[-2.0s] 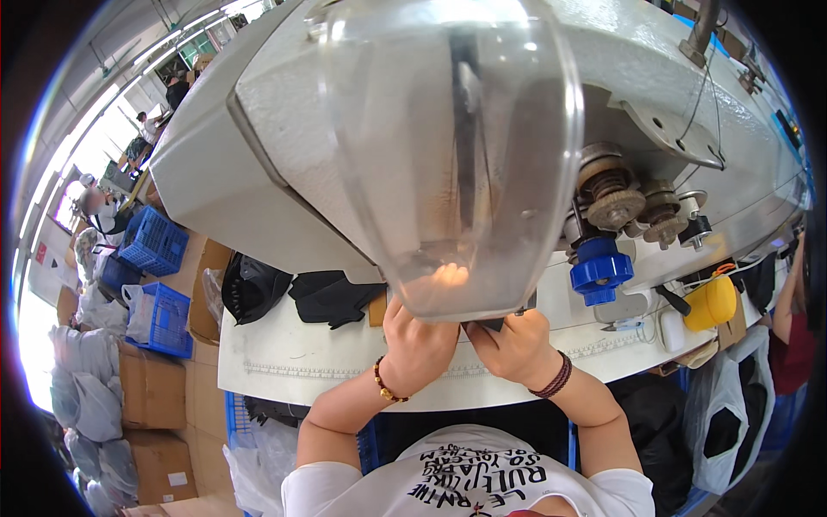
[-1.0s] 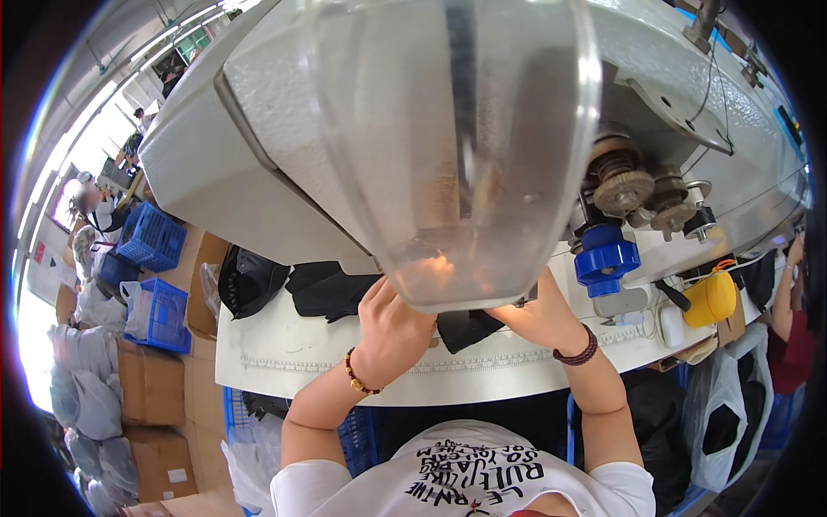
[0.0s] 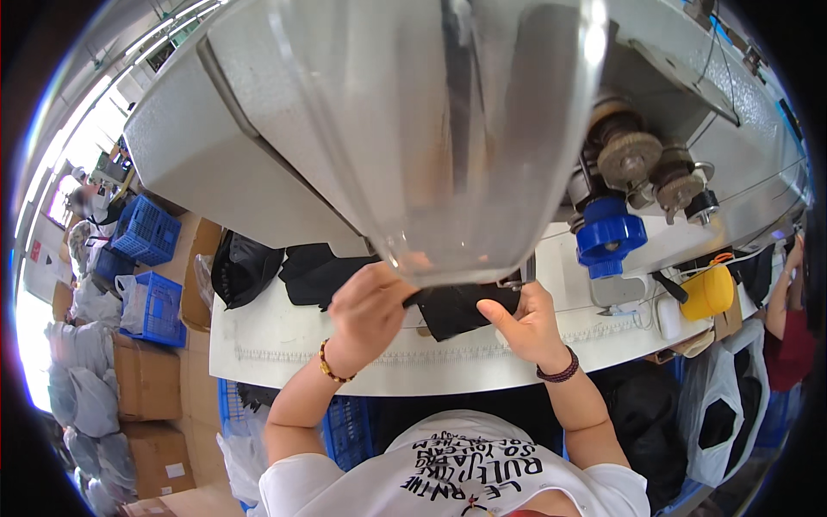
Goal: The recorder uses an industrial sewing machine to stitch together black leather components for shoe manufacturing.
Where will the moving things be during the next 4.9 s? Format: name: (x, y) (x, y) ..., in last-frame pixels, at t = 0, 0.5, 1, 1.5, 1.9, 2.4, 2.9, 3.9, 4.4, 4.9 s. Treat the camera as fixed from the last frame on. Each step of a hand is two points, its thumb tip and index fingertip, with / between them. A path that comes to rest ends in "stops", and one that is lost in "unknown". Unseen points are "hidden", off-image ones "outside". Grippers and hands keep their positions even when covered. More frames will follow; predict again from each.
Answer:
black shoe upper: (459, 304) (452, 303) (447, 298) (461, 308) (465, 304) (472, 305) (464, 280) (481, 263) (483, 258) (503, 252)
left hand: (407, 292)/(413, 282) (407, 309)/(420, 294) (410, 305)/(417, 300) (407, 302)/(423, 292) (397, 293)/(411, 279) (405, 267)/(417, 256) (398, 267)/(421, 252) (422, 292)/(420, 281) (411, 281)/(417, 268) (457, 319)/(454, 293)
right hand: (481, 307)/(480, 273) (482, 309)/(474, 303) (482, 312)/(474, 306) (492, 291)/(489, 274) (483, 288)/(488, 264) (489, 266)/(477, 247) (465, 292)/(469, 268) (485, 271)/(483, 244) (474, 288)/(474, 224) (533, 244)/(526, 232)

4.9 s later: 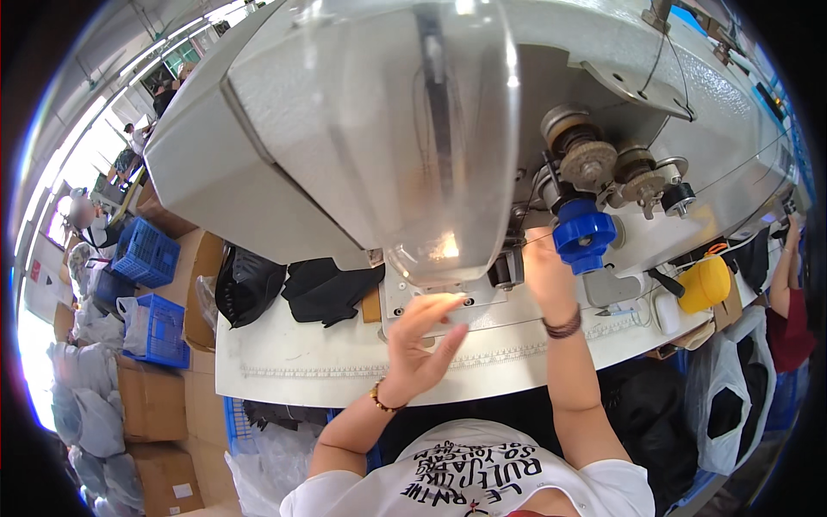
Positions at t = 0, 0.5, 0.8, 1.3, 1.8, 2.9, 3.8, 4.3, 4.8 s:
black shoe upper: (498, 258) (531, 328) (451, 363) (304, 341) (249, 261) (251, 292) stops
black shoe upper: hidden hidden hidden hidden hidden (631, 401) (438, 326) (449, 321) (444, 316)
black collar lining piece: (328, 292) (328, 292) (328, 292) (328, 292) (328, 292) (358, 287) (367, 310) (412, 284) (424, 287)
left hand: (457, 326)/(454, 302) (450, 305)/(495, 276) (425, 352)/(447, 305) (243, 382)/(272, 351) (215, 294)/(217, 300) (335, 275)/(327, 266) (416, 312)/(420, 293) (421, 303)/(433, 282) (420, 294)/(424, 280)
right hand: (527, 250)/(519, 239) (591, 354)/(590, 334) (534, 348)/(526, 340) (389, 369)/(369, 318) (399, 360)/(389, 312) (642, 420)/(646, 394) (466, 317)/(451, 299) (467, 313)/(455, 295) (475, 313)/(452, 292)

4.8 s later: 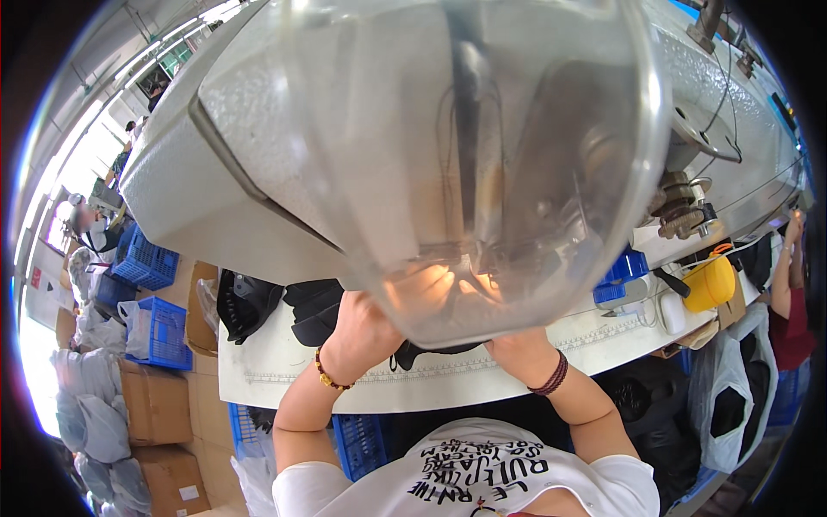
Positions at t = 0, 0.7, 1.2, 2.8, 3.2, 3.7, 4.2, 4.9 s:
black shoe upper: (452, 323) (458, 320) (459, 321) (474, 306) (451, 313) (460, 324) (465, 319) (475, 320)
black collar lining piece: (433, 297) (440, 300) (444, 307) (448, 314) (428, 333) (443, 345) (451, 337) (469, 332)
left hand: (428, 301)/(432, 288) (410, 308)/(432, 286) (401, 298)/(418, 279) (442, 311)/(430, 303) (421, 331)/(420, 299) (423, 338)/(437, 317) (430, 329)/(442, 308) (441, 340)/(454, 316)
right hand: (484, 319)/(460, 299) (484, 316)/(459, 294) (493, 316)/(455, 278) (497, 276)/(490, 250) (465, 334)/(462, 305) (466, 338)/(469, 322) (473, 323)/(476, 306) (482, 325)/(481, 301)

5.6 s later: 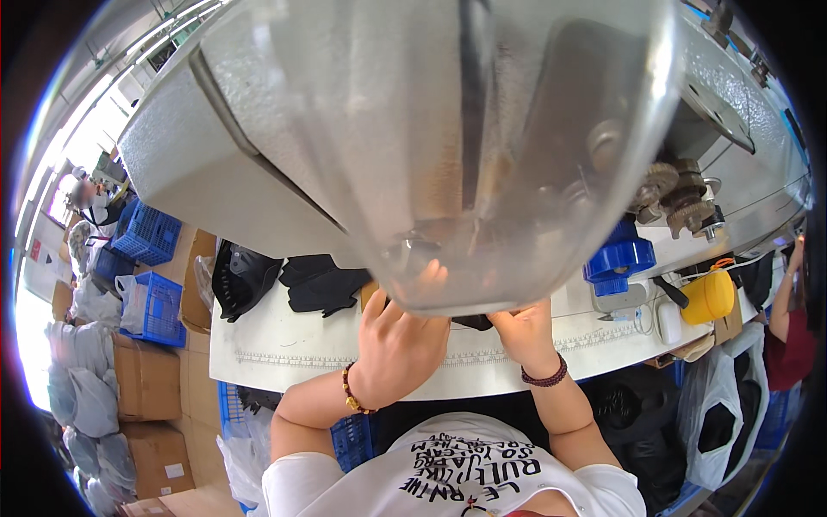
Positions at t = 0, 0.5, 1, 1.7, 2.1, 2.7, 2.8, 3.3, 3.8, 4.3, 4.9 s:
black shoe upper: (472, 304) (467, 286) (457, 289) (461, 280) (472, 285) (468, 267) (471, 262) (456, 261) (466, 292) (454, 288) (446, 281)
black collar lining piece: (461, 310) (451, 286) (431, 289) (448, 274) (453, 277) (449, 261) (456, 256) (447, 257) (450, 272) hidden hidden
left hand: (439, 316)/(439, 309) (436, 300)/(436, 295) (423, 304)/(430, 291) (423, 303)/(431, 290) (429, 306)/(431, 296) (405, 286)/(421, 271) (410, 275)/(437, 261) (384, 271)/(409, 255) (415, 283)/(419, 276) (408, 297)/(419, 276) (429, 291)/(442, 270)
right hand: (479, 299)/(480, 293) (476, 284)/(476, 274) (464, 290)/(465, 266) (453, 299)/(448, 297) (478, 314)/(470, 304) (498, 292)/(488, 271) (503, 290)/(490, 271) (487, 303)/(473, 275) (489, 295)/(480, 272) (473, 299)/(469, 279) (464, 301)/(467, 283)

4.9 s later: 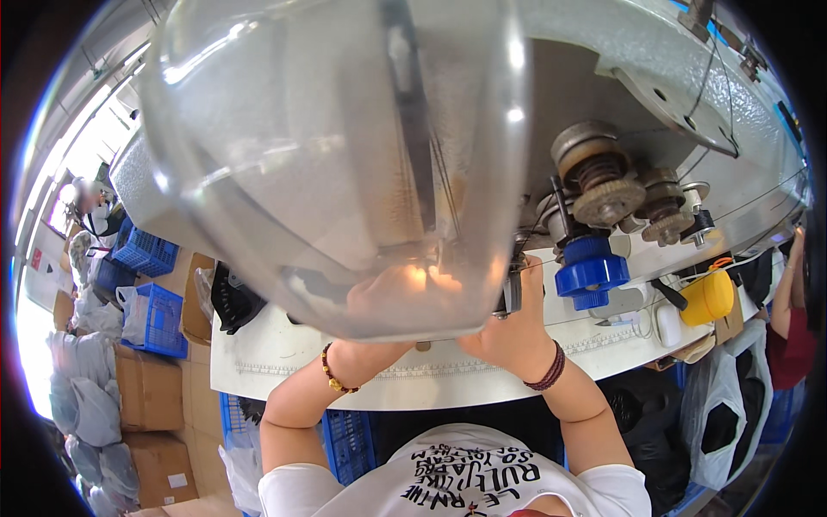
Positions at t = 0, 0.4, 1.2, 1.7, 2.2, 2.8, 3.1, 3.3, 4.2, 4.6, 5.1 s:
black shoe upper: (439, 291) (439, 288) (437, 295) (439, 292) (459, 308) (468, 311) (471, 315) (473, 316) (465, 312) (395, 290) (396, 292)
black collar lining piece: hidden hidden hidden hidden (433, 279) (431, 289) (430, 289) (432, 289) (420, 285) (355, 300) (433, 356)
left hand: (423, 301)/(434, 281) (401, 301)/(411, 286) (407, 306)/(414, 284) (409, 307)/(419, 291) (396, 279)/(386, 258) (393, 299)/(413, 277) (397, 310)/(401, 302) (407, 311)/(405, 306) (392, 297)/(382, 282) (384, 279)/(382, 251) (427, 322)/(425, 302)
right hand: (457, 311)/(459, 293) (455, 310)/(455, 289) (452, 317)/(454, 291) (454, 306)/(451, 279) (471, 293)/(476, 263) (475, 257)/(466, 237) (476, 249)/(469, 228) (470, 234)/(465, 212) (465, 240)/(469, 211) (465, 313)/(443, 289) (485, 299)/(466, 280)

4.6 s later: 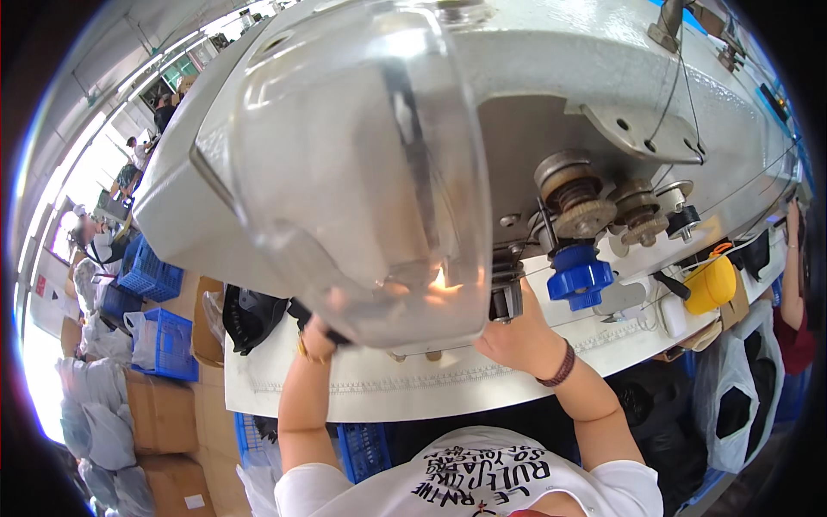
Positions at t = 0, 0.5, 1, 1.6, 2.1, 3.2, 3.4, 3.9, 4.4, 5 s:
black shoe upper: (401, 304) (402, 306) (418, 314) (455, 309) (455, 308) (400, 286) (402, 284) (410, 292) (450, 301) (449, 301)
black collar lining piece: (362, 317) (442, 366) (400, 359) (445, 370) (445, 369) (406, 362) (404, 363) (404, 345) hidden hidden
left hand: (388, 294)/(385, 266) (434, 333)/(430, 314) (425, 307)/(424, 304) (433, 340)/(441, 314) (422, 330)/(437, 308) (409, 317)/(431, 300) (392, 309)/(414, 289) (421, 375)/(426, 328) (429, 322)/(439, 296) (430, 325)/(427, 313)
right hand: (470, 321)/(447, 300) (489, 306)/(469, 290) (483, 307)/(473, 281) (481, 303)/(459, 291) (483, 301)/(455, 287) (468, 313)/(468, 312) (472, 313)/(474, 316) (465, 318)/(447, 289) (452, 346)/(446, 339) (473, 301)/(462, 284)

